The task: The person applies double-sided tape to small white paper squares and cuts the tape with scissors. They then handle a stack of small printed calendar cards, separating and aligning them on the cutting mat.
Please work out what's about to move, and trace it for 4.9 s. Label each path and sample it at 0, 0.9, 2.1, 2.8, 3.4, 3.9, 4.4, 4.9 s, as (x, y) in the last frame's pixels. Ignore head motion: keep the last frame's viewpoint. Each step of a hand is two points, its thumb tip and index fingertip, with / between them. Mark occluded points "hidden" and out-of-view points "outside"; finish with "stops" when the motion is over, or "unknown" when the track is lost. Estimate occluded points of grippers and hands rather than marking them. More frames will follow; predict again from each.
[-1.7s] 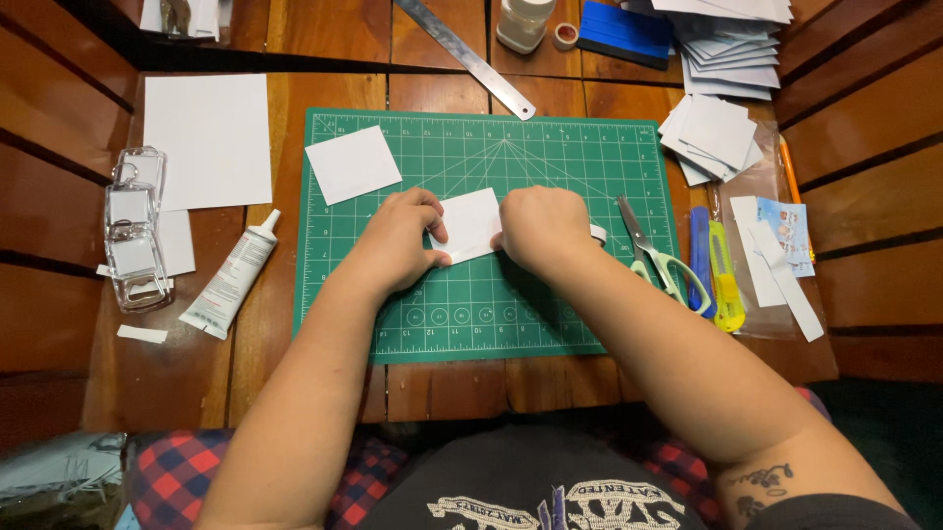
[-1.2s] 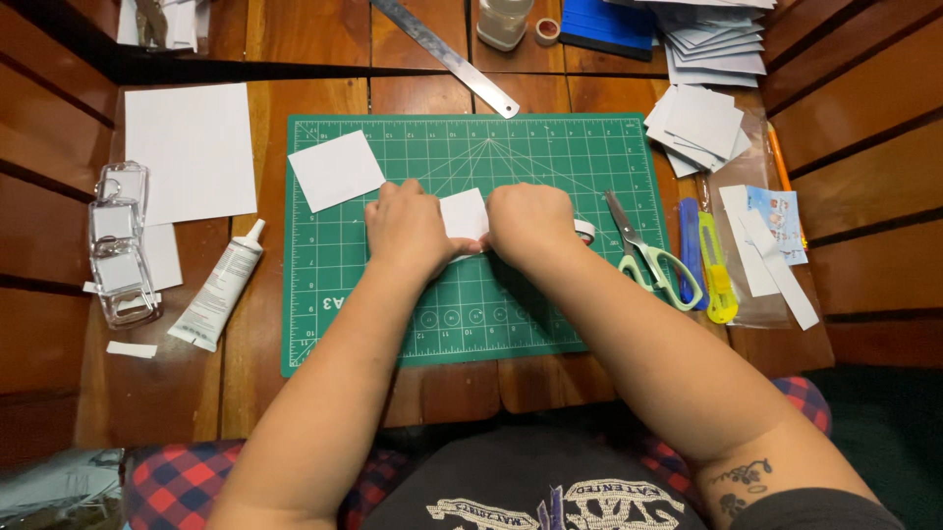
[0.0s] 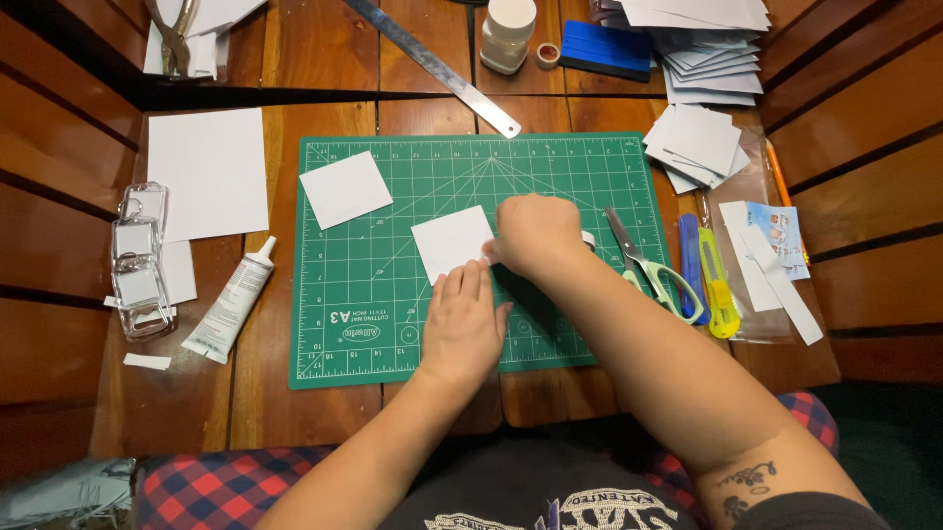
small white paper square: (454, 244) (455, 245) (459, 242) (472, 237) (471, 237) (469, 237) (468, 237) (472, 246)
roll of white double-sided tape: (560, 243) (545, 242) (502, 223) (499, 229) (497, 221) (497, 221) (496, 222) (450, 198)
scissors with pale green handles: (639, 261) (639, 261) (640, 266) (609, 290) (551, 306) (546, 304) (544, 304) (602, 266)
left hand: (510, 307)/(483, 264) (518, 303)/(497, 263) (488, 256)/(484, 246) (485, 253)/(486, 248) (482, 250)/(476, 247) (485, 251)/(477, 247) (484, 250)/(476, 247) (439, 224)/(440, 221)
right hand: (490, 251)/(511, 236) (501, 219)/(515, 213) (652, 303)/(654, 265) (613, 337)/(613, 288) (551, 346)/(563, 307) (543, 345)/(555, 303) (541, 341)/(553, 302) (593, 299)/(611, 268)

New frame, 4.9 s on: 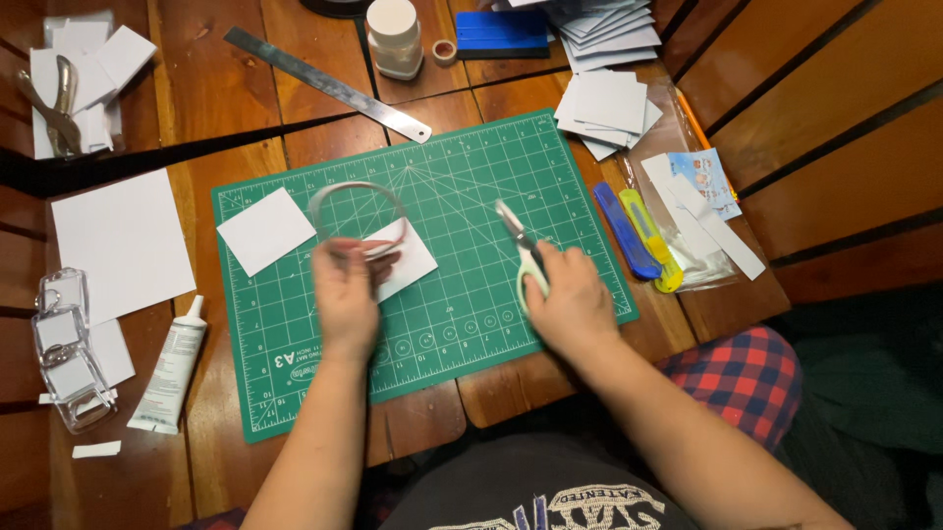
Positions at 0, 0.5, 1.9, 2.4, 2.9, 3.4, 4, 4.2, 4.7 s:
small white paper square: (393, 261) (385, 262) (386, 262) (384, 261) (625, 4) (591, 106) stops
small white paper square: (267, 231) (267, 231) (267, 231) (267, 231) (267, 231) (267, 231) (267, 231) (269, 230) (312, 242)
roll of white double-sided tape: (358, 219) (318, 224) (323, 222) (332, 222) (328, 225) (326, 221) (469, 242) (465, 253) (456, 258)
left hand: (353, 248)/(355, 243) (312, 252)/(317, 243) (316, 249)/(322, 242) (327, 251)/(329, 243) (323, 251)/(329, 250) (322, 251)/(336, 245) (407, 274)/(397, 276) (313, 249)/(272, 211) (343, 266)/(299, 212)
right hand: (528, 285)/(539, 250) (390, 327)/(384, 289) (396, 270)/(423, 216) (411, 262)/(426, 195) (662, 45)/(694, 2) (510, 200)/(520, 174) (463, 277)/(447, 265) (456, 292)/(443, 279) (456, 297)/(440, 281)

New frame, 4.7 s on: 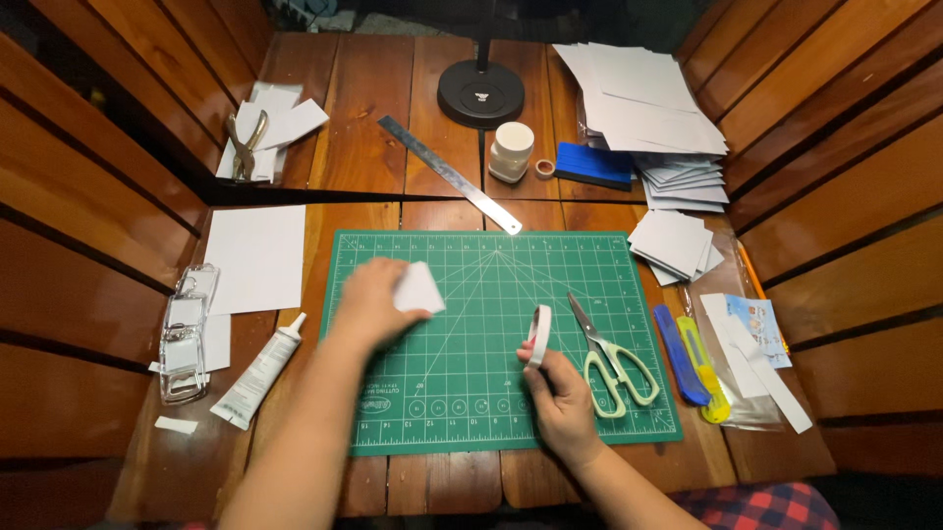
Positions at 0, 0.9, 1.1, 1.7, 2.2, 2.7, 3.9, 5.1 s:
small white paper square: (408, 291) (451, 325) (451, 325) (451, 325) (451, 325) (452, 324) (436, 328) (436, 328)
roll of white double-sided tape: (538, 337) (533, 345) (531, 345) (533, 341) (552, 336) (582, 377) (490, 362) (488, 363)
left hand: (430, 319)/(407, 265) (519, 365)/(512, 325) (514, 359)/(511, 329) (511, 359)/(510, 363) (511, 364)/(512, 358) (421, 328)/(424, 313) (427, 342)/(427, 341) (428, 345)/(425, 342)
right hand: (530, 372)/(520, 353) (521, 374)/(512, 340) (519, 373)/(512, 341) (520, 371)/(515, 333) (528, 359)/(531, 349) (538, 369)/(546, 372) (443, 349)/(449, 345) (444, 350)/(450, 346)

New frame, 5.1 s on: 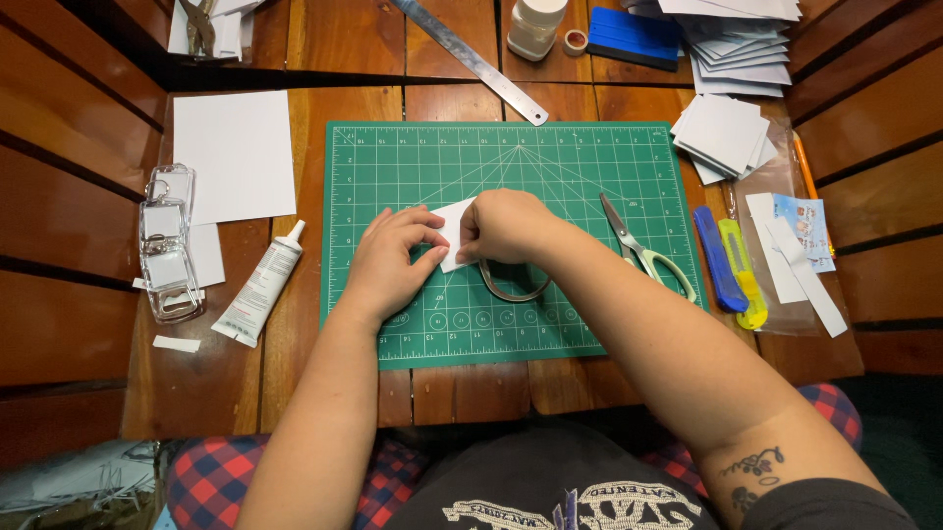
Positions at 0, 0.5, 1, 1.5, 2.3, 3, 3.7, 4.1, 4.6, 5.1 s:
roll of white double-sided tape: (514, 271) (515, 270) (515, 269) (515, 271) (576, 241) (577, 240) (584, 238) stops
left hand: (446, 253)/(443, 250) (446, 256)/(445, 252) (449, 261)/(444, 251) (452, 269)/(447, 248) (452, 271)/(446, 250) (453, 271)/(447, 249) (468, 261)/(447, 246) (497, 256)/(456, 226) (449, 269)/(426, 241) (525, 290)/(499, 249)
right hand: (465, 259)/(471, 253) (464, 259)/(470, 254) (463, 260)/(469, 253) (464, 246)/(473, 248) (508, 242)/(520, 238) (504, 243)/(521, 239) (504, 243)/(520, 236) (507, 238)/(520, 225) stops

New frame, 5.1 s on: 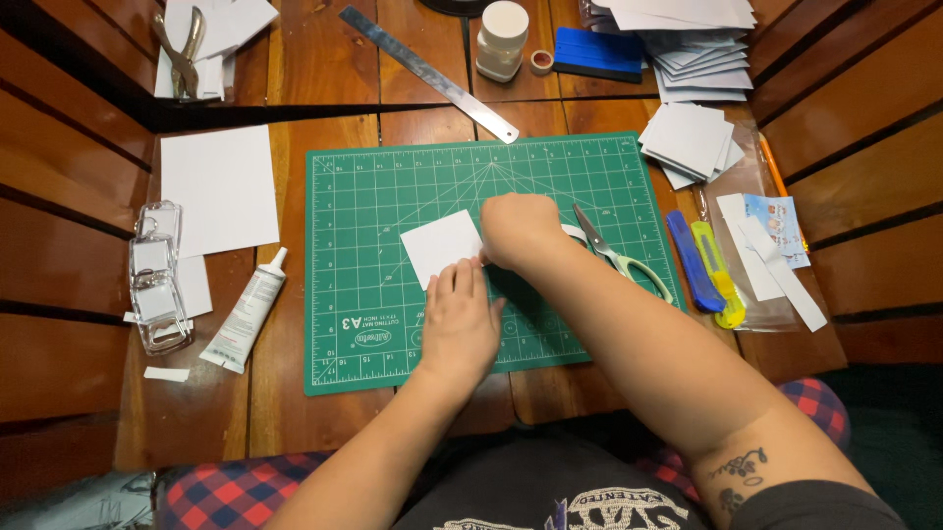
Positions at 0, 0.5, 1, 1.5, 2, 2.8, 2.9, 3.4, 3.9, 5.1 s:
small white paper square: (442, 250) (445, 248) (450, 250) (447, 245) (456, 243) (474, 239) (475, 238) (481, 239) stops
roll of white double-sided tape: (557, 244) (567, 237) (544, 235) (510, 227) (491, 223) (482, 223) (482, 223) (485, 219) (485, 218) (474, 211)
scissors with pale green handles: (606, 252) (606, 252) (606, 252) (606, 252) (608, 255) (597, 275) (583, 280) (531, 308) (529, 305) (529, 301)
left hand: (503, 302)/(476, 264) (512, 303)/(482, 264) (521, 305)/(483, 263) (476, 277)/(474, 253) (480, 261)/(475, 258) (472, 256)/(471, 258) (472, 255)/(471, 258) (481, 252)/(479, 255) (483, 250)/(480, 253) (470, 242)/(473, 245)
right hand: (482, 258)/(501, 237) (492, 230)/(505, 225) (490, 232)/(502, 228) (471, 245)/(451, 226) (608, 260)/(601, 231) (610, 323)/(602, 285) (600, 336)/(584, 296) (545, 353)/(547, 311) (542, 346)/(542, 306) (535, 345)/(541, 299)

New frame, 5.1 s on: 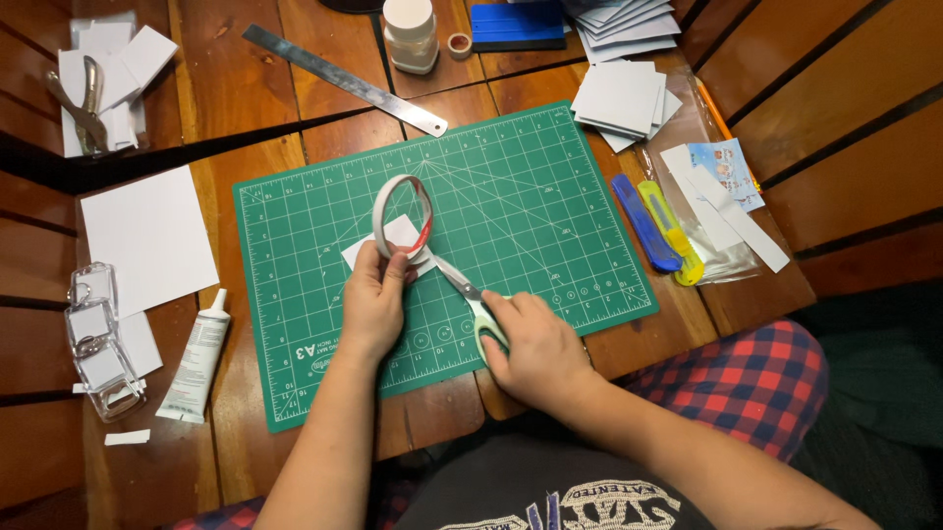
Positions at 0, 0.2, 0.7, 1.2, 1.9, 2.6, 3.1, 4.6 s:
small white paper square: (387, 252) (385, 260) (385, 260) (385, 260) (371, 266) (374, 261) (384, 257) (378, 264)
roll of white double-sided tape: (402, 216) (384, 211) (405, 219) (448, 241) (462, 113) (351, 54) stops
scissors with pale green handles: (474, 297) (520, 259) (544, 242) stops
left hand: (398, 250)/(404, 252) (381, 248)/(387, 247) (396, 257)/(428, 243) (428, 278)/(457, 273) (414, 288)/(413, 282) (420, 279)/(416, 261) (423, 278)/(426, 258) (409, 284)/(381, 257)
right hand: (486, 342)/(484, 294) (525, 305)/(534, 256) (432, 296)/(444, 237) (444, 292)/(448, 281) (446, 147)/(452, 140) (424, 210)/(411, 200) (440, 222)/(426, 215) (453, 262)/(437, 255)

